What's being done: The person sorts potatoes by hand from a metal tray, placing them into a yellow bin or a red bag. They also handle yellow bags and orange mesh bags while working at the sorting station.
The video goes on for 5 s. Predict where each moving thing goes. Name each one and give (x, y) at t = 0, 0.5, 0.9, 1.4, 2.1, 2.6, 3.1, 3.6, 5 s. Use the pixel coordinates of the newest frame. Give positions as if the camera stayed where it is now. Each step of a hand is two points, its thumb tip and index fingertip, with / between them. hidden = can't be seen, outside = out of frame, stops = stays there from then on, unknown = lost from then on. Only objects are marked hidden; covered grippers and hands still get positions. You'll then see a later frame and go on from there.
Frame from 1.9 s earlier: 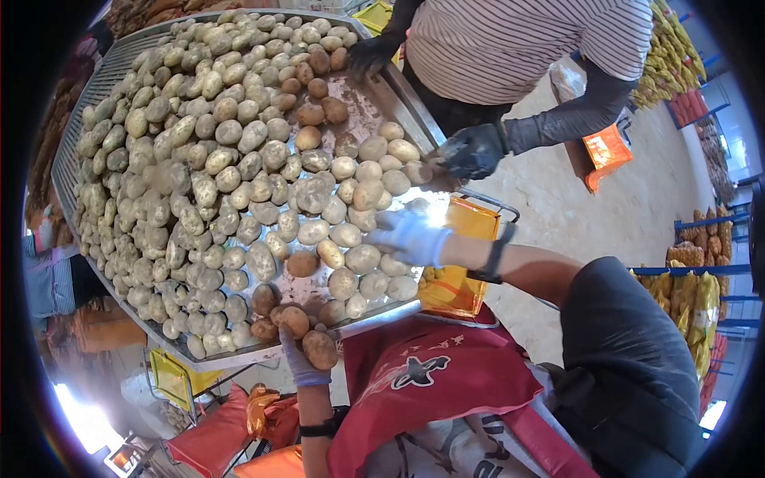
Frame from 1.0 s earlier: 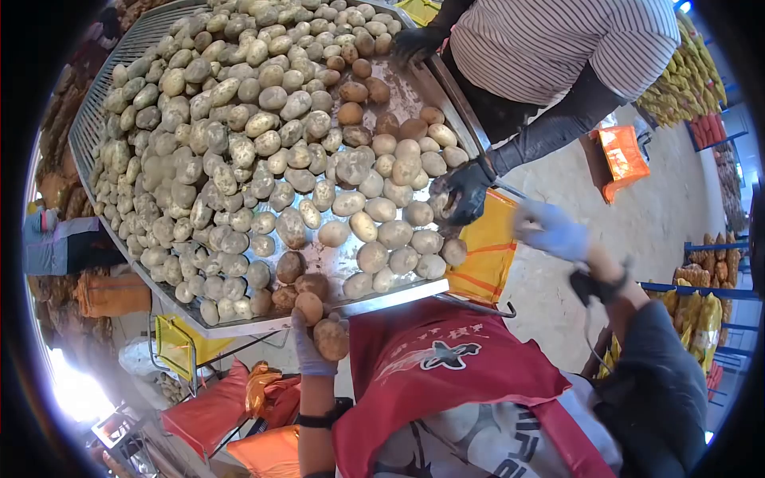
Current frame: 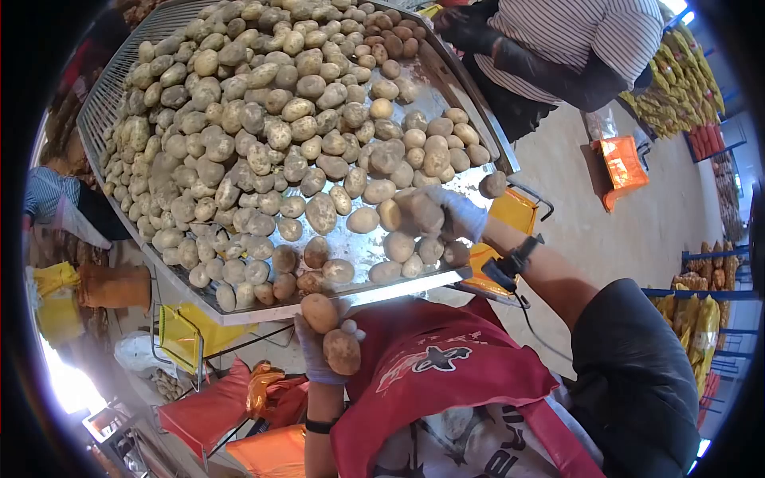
pair of large potatoes: (331, 333) (397, 264) (384, 280) (296, 337) (219, 362) hidden hidden hidden hidden
large dusty potato: (421, 213) (413, 220) (405, 246) (272, 301) hidden hidden hidden hidden hidden
left hand: (291, 315)/(331, 301) (349, 233)/(403, 218) (340, 251)/(388, 236) (248, 328)/(287, 301) (246, 372)/(219, 352) (193, 372)/(201, 356) (322, 244)/(325, 237) (378, 220)/(358, 203) (229, 279)/(240, 267)
right hand: (427, 190)/(411, 202) (410, 229)/(403, 201) (398, 218)/(394, 221) (272, 297)/(277, 296) (242, 373)/(243, 365) (287, 282)/(290, 273) (327, 260)/(325, 239) (388, 193)/(379, 175) (328, 285)/(305, 267)

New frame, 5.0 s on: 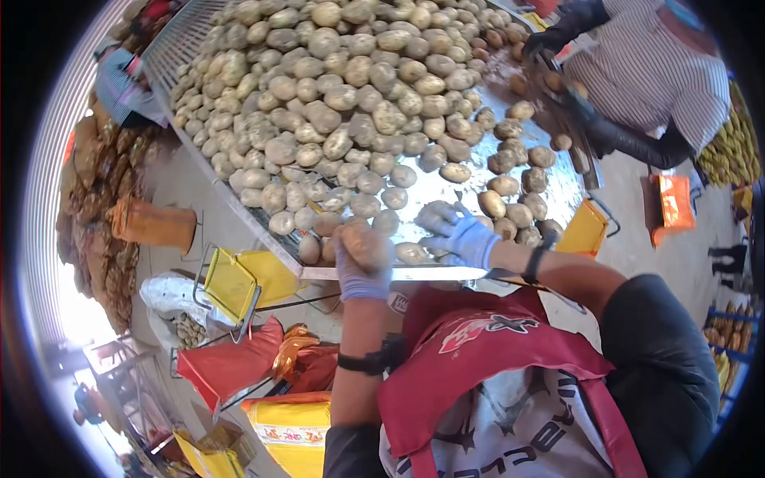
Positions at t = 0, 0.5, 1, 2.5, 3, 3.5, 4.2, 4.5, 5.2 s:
large brown potato: (363, 244) (350, 245) (283, 314) (347, 199) hidden hidden hidden hidden hidden
large pale potato: hidden (395, 232) (291, 309) (428, 136) (348, 227) (150, 351) hidden hidden hidden
mottled round potato: hidden hidden hidden hidden hidden hidden (394, 234) (402, 217) (323, 239)
left hand: (334, 229)/(350, 219) (348, 242)/(367, 233) (272, 308)/(286, 307) (323, 195)/(359, 178) (340, 238)/(352, 221) (150, 340)/(153, 332) (367, 211)/(383, 209) (379, 198)/(406, 202) (286, 230)/(315, 217)
right hand: (434, 254)/(417, 232) (405, 256)/(392, 218) (310, 339)/(275, 298) (453, 109)/(413, 127) (349, 254)/(335, 197) (370, 237)/(375, 213) (389, 208)/(385, 204) (411, 220)/(406, 199) (387, 249)/(378, 245)

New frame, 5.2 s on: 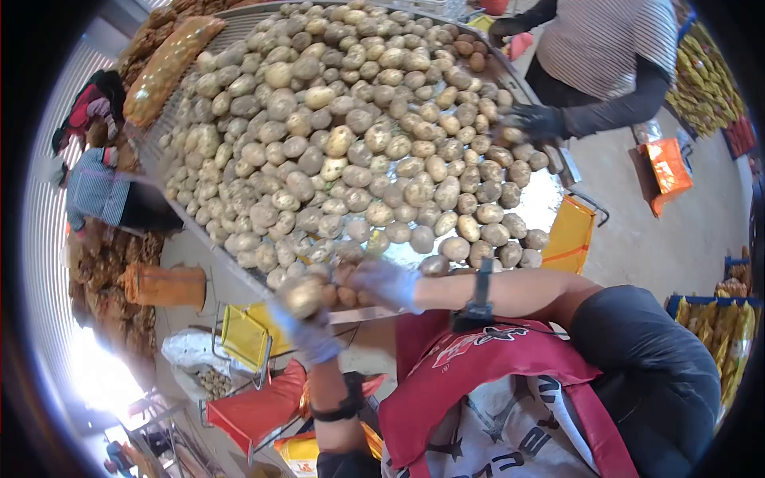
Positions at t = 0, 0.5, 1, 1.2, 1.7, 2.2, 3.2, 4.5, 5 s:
mottled round potato: (304, 295) (306, 425) hidden hidden hidden hidden hidden hidden hidden
oval yellow potato: hidden hidden (304, 343) (343, 302) (378, 286) (331, 264) (335, 314) (312, 254) (260, 321)
large yellow potato: hidden hidden hidden hidden hidden hidden hidden (296, 216) (364, 252)
left hand: (271, 293)/(295, 277) (284, 431)/(296, 416) (309, 334)/(304, 322) (323, 291)/(329, 278) (376, 289)/(361, 273) (341, 255)/(335, 250) (295, 297)/(314, 282) (292, 234)/(294, 218) (235, 307)/(244, 307)
right hand: (366, 292)/(358, 289) (166, 367)/(141, 353) (305, 361)/(289, 334) (350, 327)/(327, 284) (352, 269)/(339, 252) (335, 157)/(320, 146) (305, 240)/(293, 227) (289, 198)/(295, 197) (370, 263)/(356, 235)

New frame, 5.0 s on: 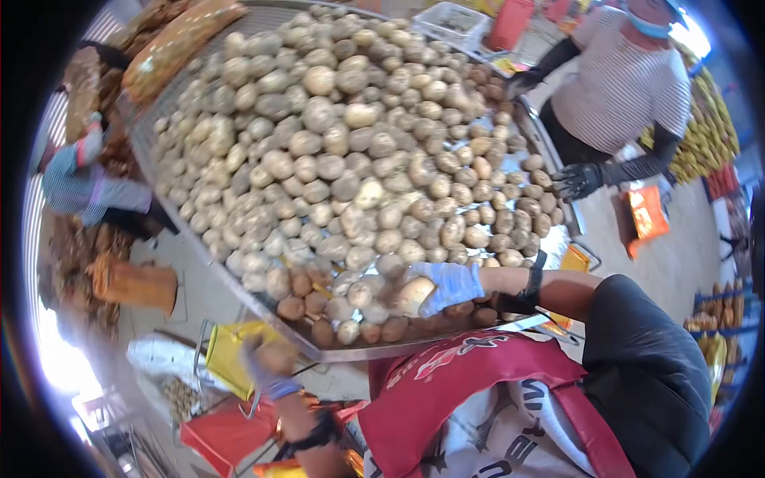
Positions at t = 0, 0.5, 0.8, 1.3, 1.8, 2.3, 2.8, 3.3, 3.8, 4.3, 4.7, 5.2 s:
large yellow potato: (412, 294) (430, 291) hidden hidden hidden hidden hidden hidden hidden hidden hidden hidden
handful of tan potatoes: hidden hidden hidden hidden hidden (436, 262) (482, 276) (459, 289) (409, 323) (376, 379) (330, 459) outside
left hand: (244, 338)/(257, 340) (429, 303)/(414, 281) (435, 316)/(421, 295) (511, 303)/(504, 281) (464, 246)/(446, 221) (443, 259)/(444, 256) (506, 294)/(496, 269) (483, 305)/(458, 272) (388, 335)/(411, 299) (369, 374)/(376, 364) (322, 462)/(321, 453) outside
right hand: (420, 306)/(401, 275) (428, 314)/(418, 281) (479, 307)/(458, 283) (493, 255)/(489, 239) (489, 247)/(487, 228) (489, 215)/(494, 203) (500, 233)/(497, 221) (493, 229)/(488, 210) (505, 212)/(505, 202) (378, 382)/(369, 373) (317, 458)/(321, 456) outside

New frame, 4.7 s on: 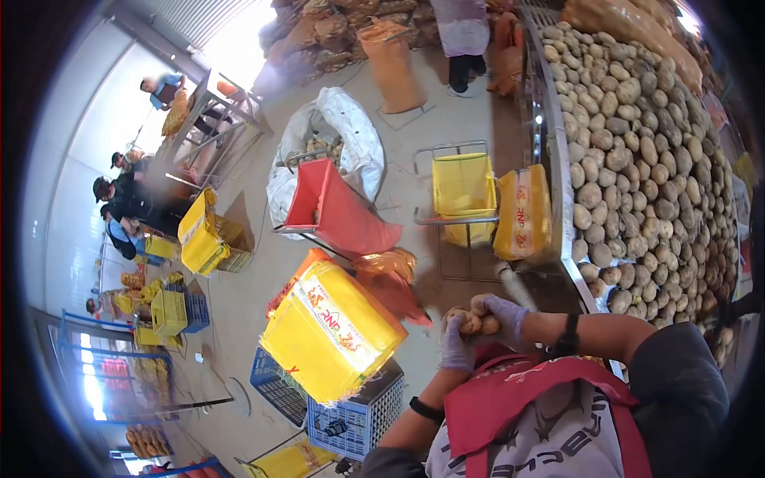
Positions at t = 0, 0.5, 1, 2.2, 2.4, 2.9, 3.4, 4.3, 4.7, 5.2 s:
handful of tan potatoes: (473, 321) (295, 205) hidden hidden hidden hidden hidden hidden hidden hidden
handful of small potatoes: hidden hidden hidden hidden (647, 308) (624, 332) (638, 355) (644, 350) (645, 348) (636, 352)
left hand: (458, 315)/(460, 309) (275, 210)/(286, 217) (436, 309)/(435, 307) (646, 326)/(652, 307) (647, 320)/(651, 306) (630, 320)/(635, 322) (646, 338)/(643, 348) (652, 330)/(651, 338) (653, 328)/(652, 337) (645, 333)/(641, 339)
right hand: (479, 308)/(481, 310) (306, 207)/(313, 188) (603, 333)/(606, 316) (673, 327)/(673, 322) (657, 317)/(660, 311) (632, 350)/(640, 332) (669, 353)/(671, 344) (640, 387)/(652, 371) (635, 384)/(642, 361) (646, 383)/(652, 365)

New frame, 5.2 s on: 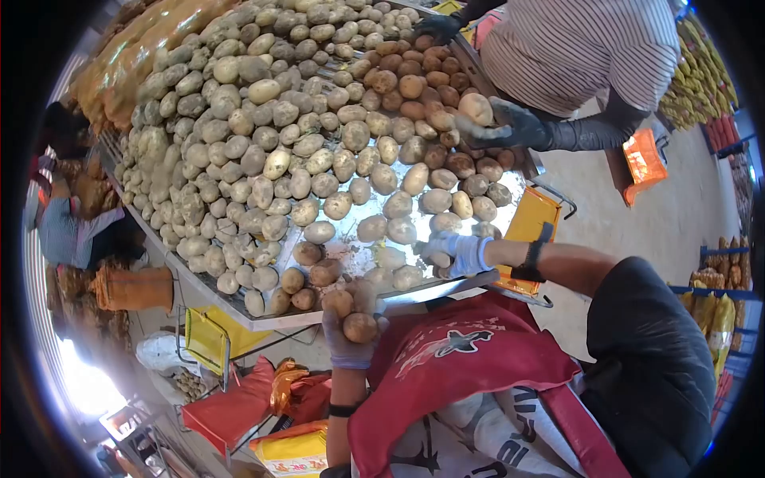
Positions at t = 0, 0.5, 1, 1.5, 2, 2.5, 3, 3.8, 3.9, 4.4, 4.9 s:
handful of small potatoes: (351, 314) (306, 335) (226, 458) hidden hidden hidden hidden hidden hidden hidden hidden
small brown potatoes: (438, 257) (295, 298) (199, 445) hidden hidden hidden hidden hidden hidden hidden hidden
handful of small round potatoes: hidden hidden hidden hidden hidden (298, 280) (310, 282) (328, 309) (342, 307) (336, 328) (321, 343)
left hand: (324, 307)/(350, 289) (291, 331)/(290, 318) (212, 459)/(213, 452) (234, 446)/(234, 440) (270, 314)/(254, 296) (321, 293)/(305, 268) (311, 283)/(316, 274) (302, 295)/(317, 281) (314, 291)/(331, 274) (299, 318)/(333, 302) (323, 343)/(314, 324)
right hand: (438, 268)/(419, 251) (296, 321)/(288, 289) (195, 450)/(193, 444) (210, 385)/(196, 376) (364, 268)/(337, 256) (367, 284)/(350, 273) (361, 256)/(346, 237) (379, 192)/(376, 178) (372, 196)/(370, 181) (350, 279)/(340, 268) (300, 302)/(289, 318)

